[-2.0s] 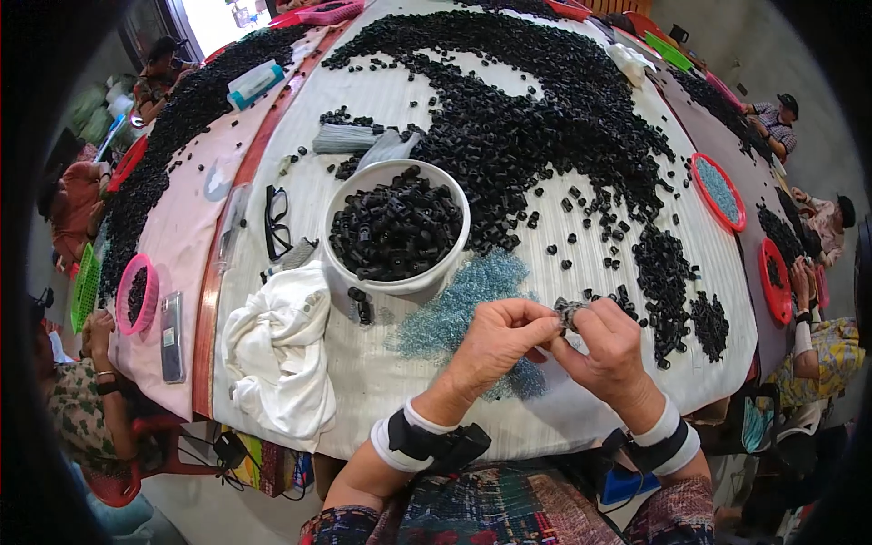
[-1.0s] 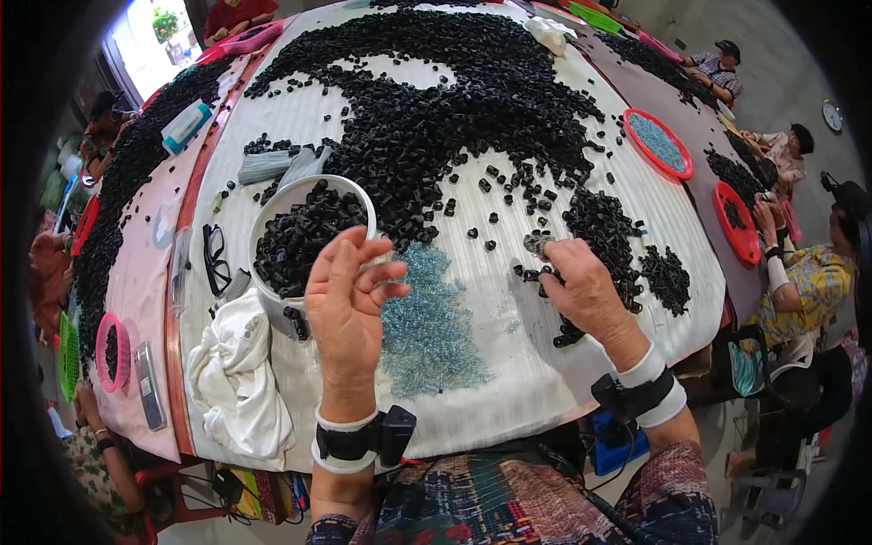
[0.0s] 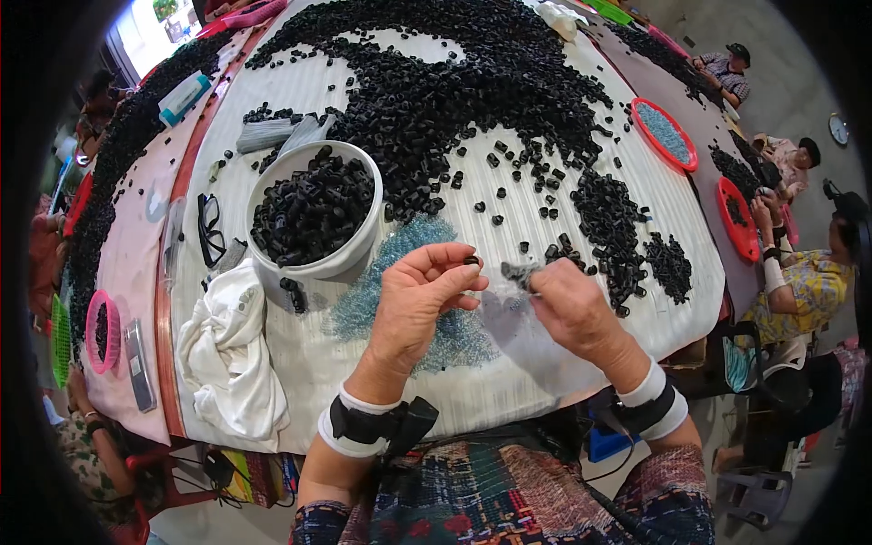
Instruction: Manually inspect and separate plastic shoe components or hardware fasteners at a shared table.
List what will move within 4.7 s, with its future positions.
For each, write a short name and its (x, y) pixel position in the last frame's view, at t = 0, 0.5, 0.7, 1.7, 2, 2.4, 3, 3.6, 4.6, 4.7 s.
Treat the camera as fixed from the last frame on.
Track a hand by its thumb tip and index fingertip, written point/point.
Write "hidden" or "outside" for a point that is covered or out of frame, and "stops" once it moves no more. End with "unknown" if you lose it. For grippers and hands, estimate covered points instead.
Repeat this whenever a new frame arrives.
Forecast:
black plastic cap: (471, 260) (475, 266) (486, 274) (495, 275) (494, 279) (493, 278) (476, 261) (481, 267) stops
left hand: (465, 266)/(468, 252) (474, 274)/(473, 257) (481, 283)/(480, 268) (491, 285)/(487, 274) (494, 289)/(489, 276) (492, 289)/(488, 276) (473, 272)/(471, 260) (479, 278)/(475, 266) stops
right hand: (541, 292)/(533, 279) (533, 284)/(533, 257) (532, 276)/(529, 245) (514, 281)/(520, 267) (514, 283)/(514, 271) (512, 279)/(516, 267) (558, 238)/(554, 223) (528, 251)/(526, 245) (502, 262)/(507, 236) (500, 261)/(505, 240)

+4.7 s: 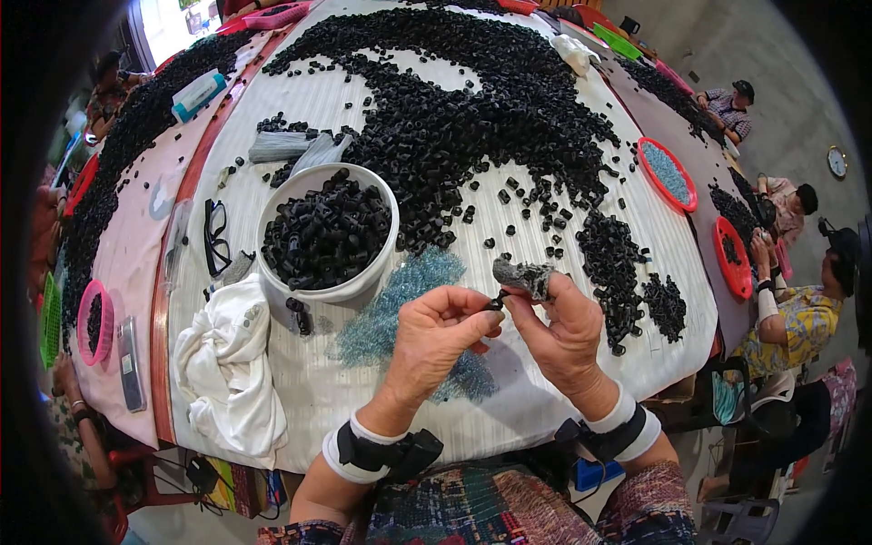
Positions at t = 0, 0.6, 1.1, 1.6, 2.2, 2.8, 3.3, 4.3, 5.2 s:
left hand: (495, 316)/(489, 304) (493, 313)/(488, 306) (492, 315)/(492, 308) (482, 311)/(486, 314) (490, 315)/(493, 316) (496, 319)/(499, 318) (490, 312)/(498, 316) (498, 318)/(502, 317) (485, 317)/(490, 314)
right hand: (508, 299)/(516, 280) (514, 308)/(521, 303) (515, 311)/(519, 303) (482, 334)/(500, 307) (500, 328)/(515, 315) (500, 326)/(520, 325) (506, 331)/(504, 310) (560, 252)/(560, 243) (559, 291)/(556, 276)

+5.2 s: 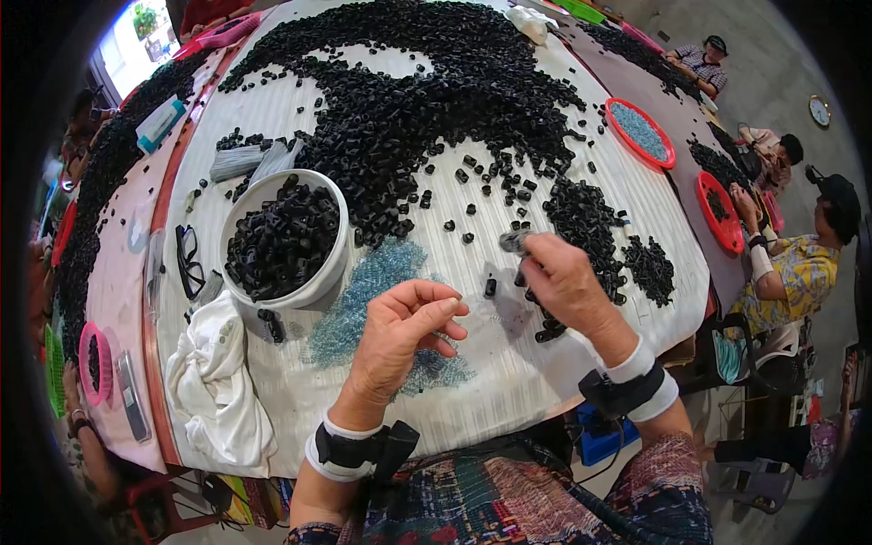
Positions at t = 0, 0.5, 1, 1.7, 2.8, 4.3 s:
black plastic cap: (490, 287) (489, 288) (466, 309) (426, 279) (432, 280) (455, 289)
left hand: (447, 302)/(454, 298) (439, 291)/(449, 287) (455, 302)/(459, 296) (416, 276)/(420, 263) (421, 279)/(424, 267) (451, 289)/(454, 293)
right hand: (529, 265)/(523, 250) (495, 301)/(491, 275) (482, 314)/(473, 290) (480, 306)/(469, 285) (526, 284)/(522, 272) (468, 291)/(476, 276)

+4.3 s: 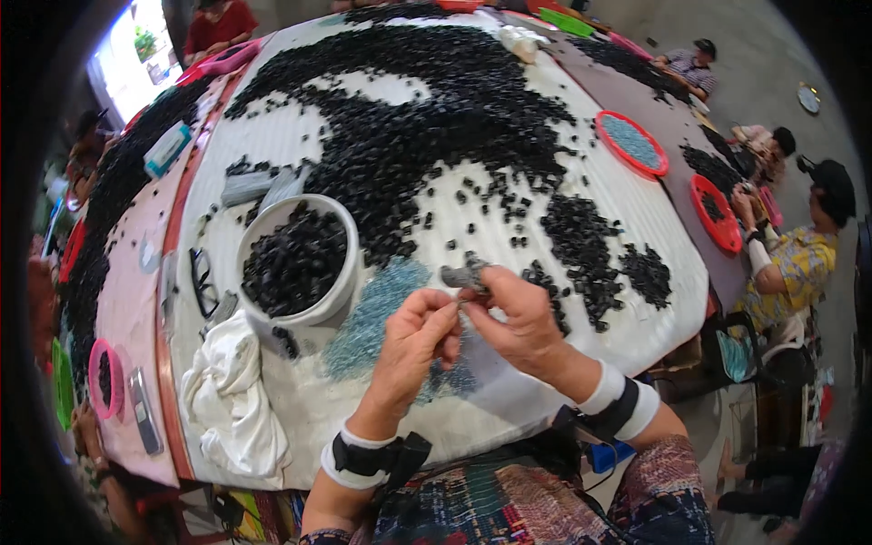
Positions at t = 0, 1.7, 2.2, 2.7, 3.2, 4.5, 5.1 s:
left hand: (453, 304)/(457, 308) (439, 310)/(455, 310) (442, 316)/(440, 294) (460, 318)/(462, 307) (462, 317)/(463, 306) (447, 306)/(446, 295) unknown
right hand: (470, 305)/(476, 291) (491, 299)/(498, 292) (452, 346)/(445, 323) (487, 302)/(490, 284) (483, 309)/(487, 301) (545, 283)/(539, 272) (476, 256)/(467, 248)

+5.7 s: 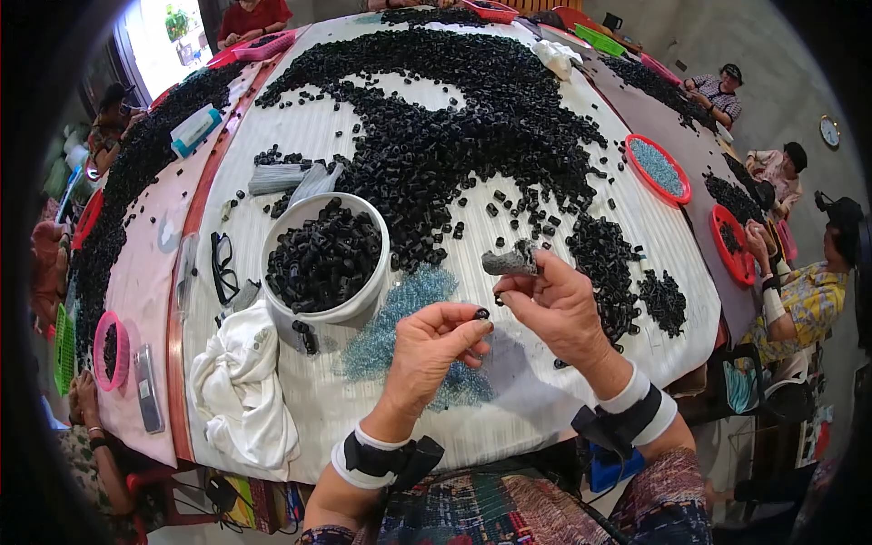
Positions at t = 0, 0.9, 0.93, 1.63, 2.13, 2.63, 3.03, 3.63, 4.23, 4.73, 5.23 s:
black plastic cap: (482, 313) (486, 313) (486, 314) (486, 314) (485, 319) (483, 321) (493, 323) (492, 330) (495, 330) (502, 335) (477, 297)
left hand: (482, 323)/(480, 312) (485, 322)/(484, 313) (485, 322)/(484, 312) (488, 320)/(488, 315) (485, 320)/(486, 319) (477, 318)/(483, 323) (479, 315)/(488, 322) (484, 325)/(489, 328) (484, 319)/(491, 327) (494, 330)/(499, 331) (476, 316)/(497, 321)
right hand: (508, 293)/(508, 272) (499, 305)/(504, 288) (499, 305)/(504, 289) (502, 308)/(511, 298) (498, 320)/(504, 307) (481, 334)/(496, 315) (495, 331)/(509, 315) (491, 336)/(506, 323) (492, 334)/(508, 329) (504, 341)/(514, 331) (477, 312)/(479, 278)

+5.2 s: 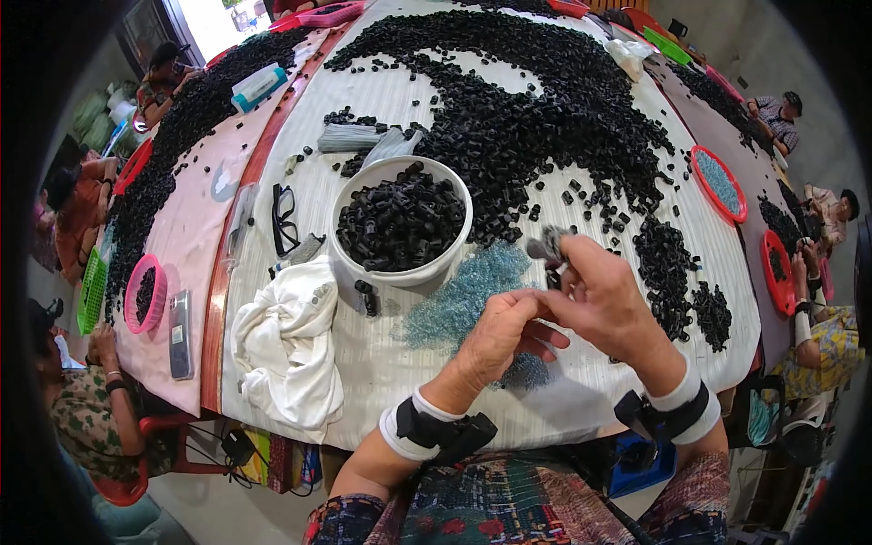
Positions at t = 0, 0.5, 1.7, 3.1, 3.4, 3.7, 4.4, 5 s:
black plastic cap: hidden hidden (564, 301) (526, 287) (525, 279) (526, 276) (555, 296) (556, 298)
left hand: (546, 299)/(564, 307) (550, 295)/(561, 307) (546, 298)/(552, 299) (516, 277)/(532, 280) (511, 267)/(531, 268) (519, 274)/(530, 270) (554, 304)/(557, 290) (555, 310)/(555, 294)
right hand: (551, 294)/(558, 261) (576, 236)/(579, 208) (578, 311)/(582, 291) (586, 327)/(587, 312) (563, 316)/(558, 301) (564, 298)/(556, 283) (582, 298)/(587, 281) (575, 299)/(580, 289)

